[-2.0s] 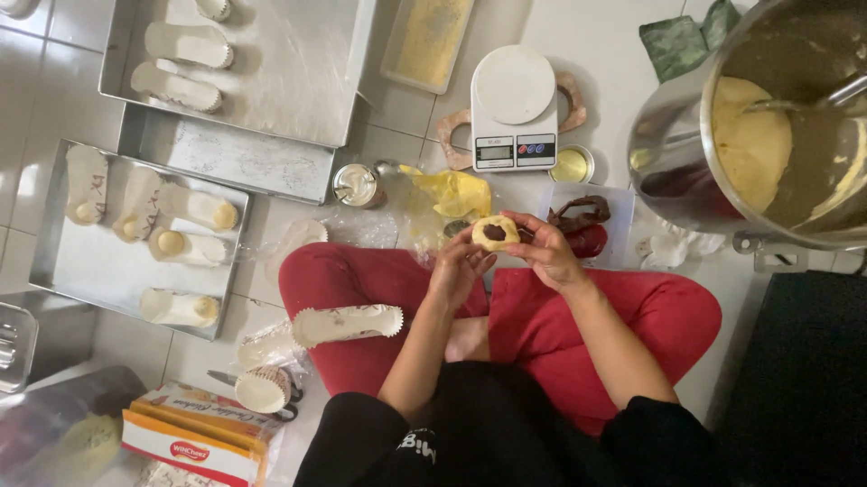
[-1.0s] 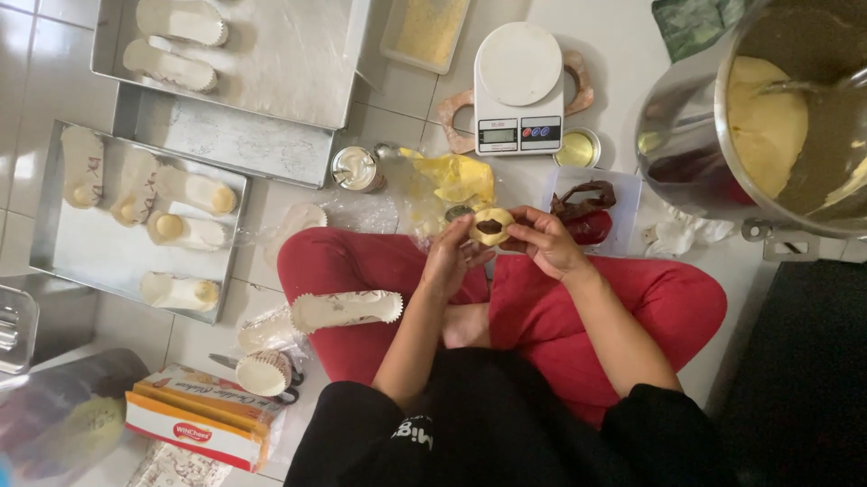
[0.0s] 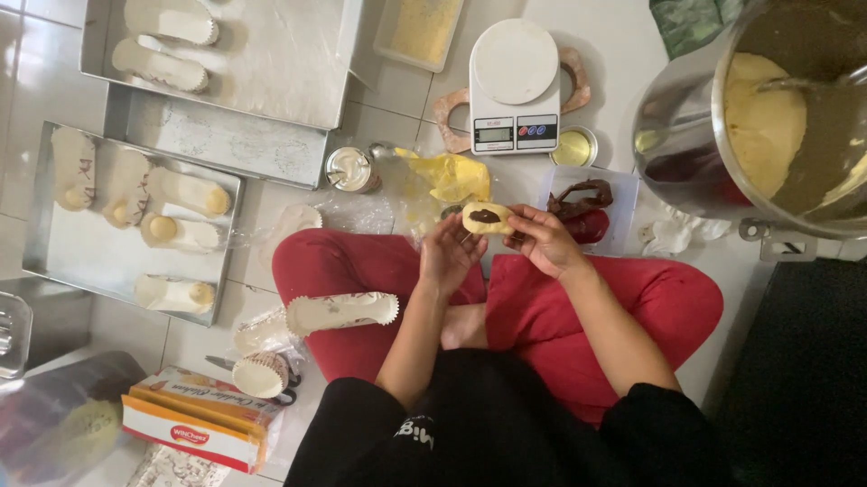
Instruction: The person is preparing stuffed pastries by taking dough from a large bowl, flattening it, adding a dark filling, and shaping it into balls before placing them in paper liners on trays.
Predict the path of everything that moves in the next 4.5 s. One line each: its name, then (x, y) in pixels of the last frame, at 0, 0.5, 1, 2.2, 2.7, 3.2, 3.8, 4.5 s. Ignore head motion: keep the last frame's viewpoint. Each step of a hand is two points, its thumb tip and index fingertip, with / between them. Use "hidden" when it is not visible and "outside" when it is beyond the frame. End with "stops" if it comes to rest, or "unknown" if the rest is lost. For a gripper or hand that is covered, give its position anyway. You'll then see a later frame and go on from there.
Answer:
left hand: (452, 212)/(465, 214) (486, 242)/(475, 211) (487, 246)/(474, 209) (480, 221)/(478, 209) (485, 227)/(484, 216) (483, 242)/(480, 206) (480, 238)/(470, 201) (490, 233)/(478, 202)
right hand: (512, 217)/(506, 211) (498, 230)/(496, 207) (495, 234)/(498, 200) (506, 217)/(502, 201) (504, 223)/(500, 206) (502, 248)/(496, 222) (503, 233)/(504, 217) (494, 233)/(493, 212)

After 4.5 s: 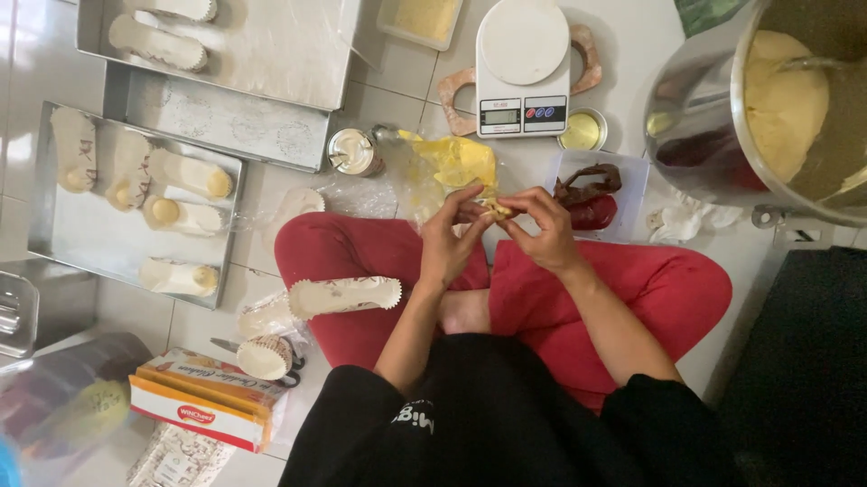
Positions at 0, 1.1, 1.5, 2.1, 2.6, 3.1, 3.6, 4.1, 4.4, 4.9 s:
filled dough ball: (494, 207) (492, 210) (494, 215) (491, 211) (494, 214) (493, 216) (496, 214) (495, 212) (499, 221) (500, 224)
left hand: (495, 220)/(483, 187) (491, 218)/(487, 212) (500, 224)/(493, 220) (487, 218)/(486, 194) (505, 232)/(490, 194) (499, 228)/(494, 206) (494, 217)/(497, 212) (508, 224)/(497, 191) (515, 228)/(508, 206) (484, 198)/(505, 196)
right hand: (499, 220)/(498, 198) (499, 222)/(493, 207) (500, 221)/(499, 215) (501, 215)/(499, 208) (506, 214)/(506, 205) (507, 216)/(510, 207) (508, 219)/(507, 205) (510, 215)/(511, 205) (513, 221)/(509, 213) (513, 226)/(512, 217)

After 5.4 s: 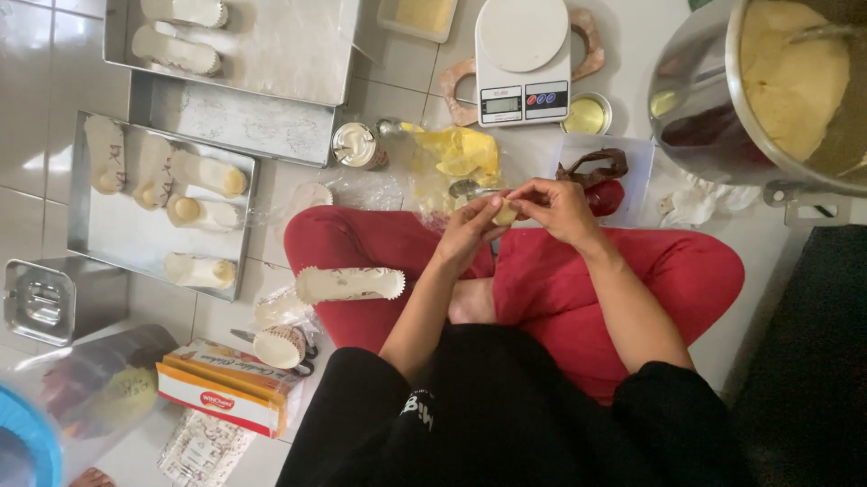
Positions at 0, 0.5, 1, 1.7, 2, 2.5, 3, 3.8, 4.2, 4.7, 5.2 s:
filled dough ball: (504, 214) (501, 226) (498, 217) (509, 200) (511, 198) (501, 195) (513, 193) (522, 193) (520, 196) (510, 200) (512, 191)
left hand: (497, 199)/(503, 196) (501, 211)/(509, 220) (471, 193)/(494, 197) (478, 194)/(488, 187) (486, 199)/(495, 193) (485, 194)/(488, 194) (481, 194)/(498, 193) (488, 197)/(500, 186) (496, 201)/(501, 181) (502, 206)/(500, 189) (486, 203)/(474, 165)
right hand: (514, 206)/(510, 197) (509, 221)/(503, 208) (508, 215)/(507, 208) (503, 213)/(504, 183) (502, 214)/(504, 186) (505, 222)/(501, 179) (502, 212)/(506, 174) (502, 213)/(513, 177) (498, 217)/(507, 180) (507, 227)/(505, 170) (525, 217)/(511, 172)

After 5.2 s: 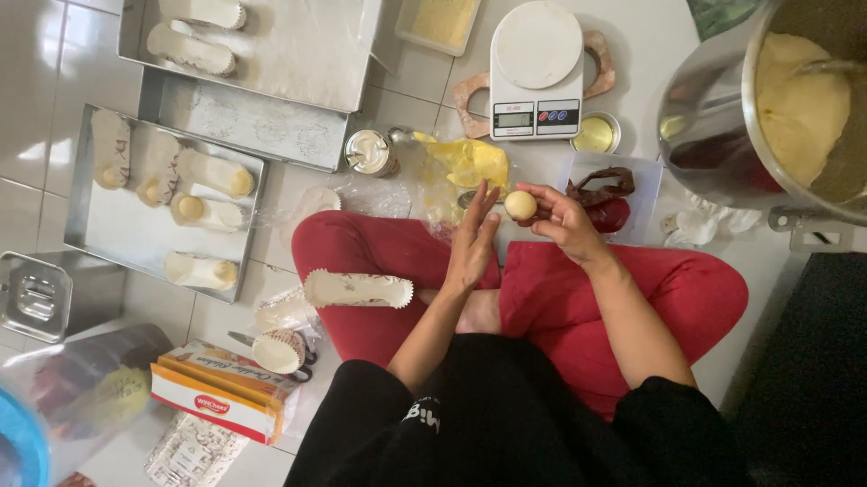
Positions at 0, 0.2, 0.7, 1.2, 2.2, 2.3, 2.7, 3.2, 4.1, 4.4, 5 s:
filled dough ball: (520, 204) (524, 203) (528, 205) (521, 208) (382, 219) (381, 218) (392, 218) (409, 224) (449, 261) (451, 253) (448, 253)
oblong white paper liner: (310, 212) (310, 212) (310, 212) (310, 212) (310, 212) (310, 212) (305, 215) (284, 202) (447, 266) (461, 271) (469, 289)
left hand: (496, 216)/(485, 178) (508, 231)/(491, 178) (516, 240)/(494, 185) (480, 270)/(480, 234) (269, 235)/(252, 208) (253, 221)/(227, 200) (304, 180)/(295, 177) (263, 178)/(264, 176) (420, 258)/(411, 212) (413, 239)/(441, 220) (424, 238)/(465, 236)
right hand: (532, 230)/(519, 186) (532, 230)/(522, 185) (519, 230)/(522, 186) (511, 222)/(516, 194) (380, 228)/(381, 202) (380, 229)/(381, 202) (392, 228)/(394, 203) (410, 231)/(411, 207) (445, 282)/(452, 236) (442, 266)/(451, 224) (449, 272)/(439, 232)

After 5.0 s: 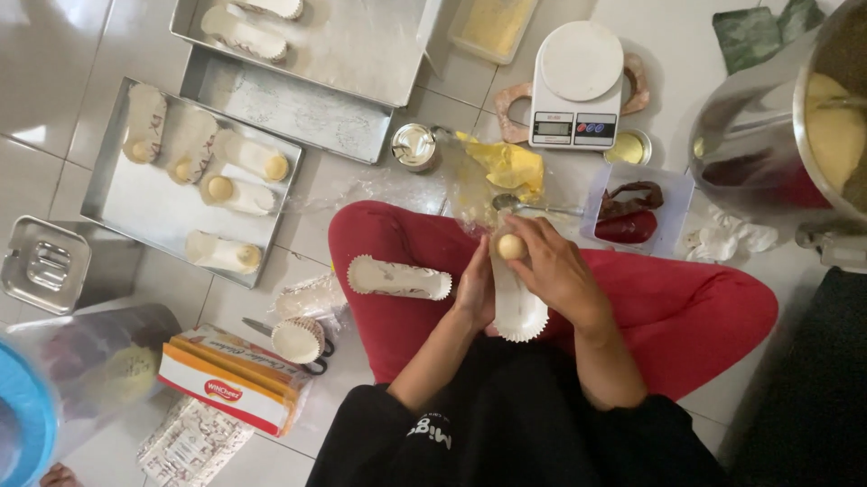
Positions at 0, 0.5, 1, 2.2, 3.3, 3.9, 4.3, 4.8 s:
filled dough ball: (511, 246) (504, 240) (497, 238) (500, 235) (264, 214) (310, 114) (321, 120) (321, 120)
oblong white paper liner: (516, 285) (517, 278) (514, 273) (512, 274) (298, 222) (332, 117) (343, 125) (343, 125)
oblong patterned paper liner: (400, 279) (400, 279) (400, 279) (400, 279) (400, 279) (400, 279) (400, 279) (478, 278)
left hand: (479, 233)/(514, 235) (511, 245)/(505, 222) (486, 231)/(491, 224) (481, 235)/(490, 226) (267, 233)/(258, 219) (316, 124)/(308, 113) (298, 206)/(298, 191) (402, 272)/(362, 251)
right hand: (511, 264)/(505, 225) (532, 240)/(511, 206) (533, 243)/(515, 235) (536, 248)/(513, 232) (475, 269)/(479, 242) (474, 261)/(476, 230) (476, 264)/(477, 233) (506, 289)/(499, 252)

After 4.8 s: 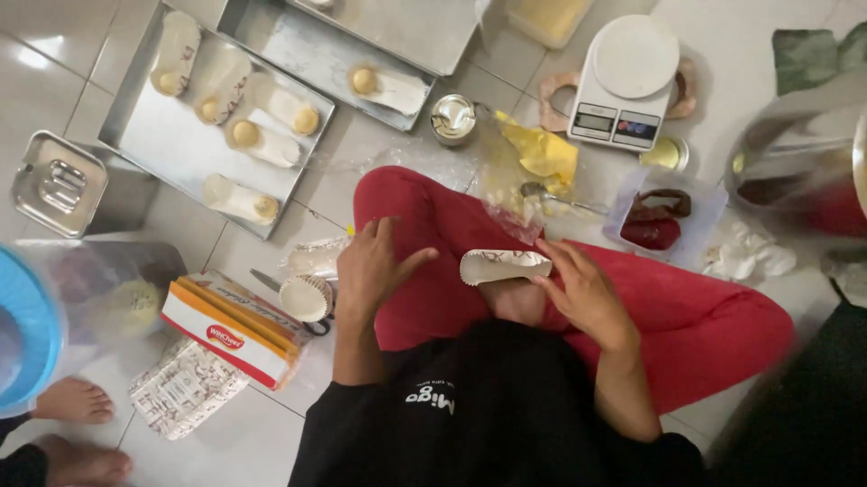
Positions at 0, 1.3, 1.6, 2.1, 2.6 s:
oblong patterned paper liner: (505, 265) (373, 144) stops
left hand: (437, 250)/(396, 223) (381, 169)/(350, 141) (453, 194)/(440, 158) (494, 219)/(488, 181) (507, 224)/(504, 186)
right hand: (537, 281)/(535, 243) (643, 247)/(658, 213) (692, 198)/(704, 167) (676, 166)/(679, 167) (658, 173)/(669, 165)

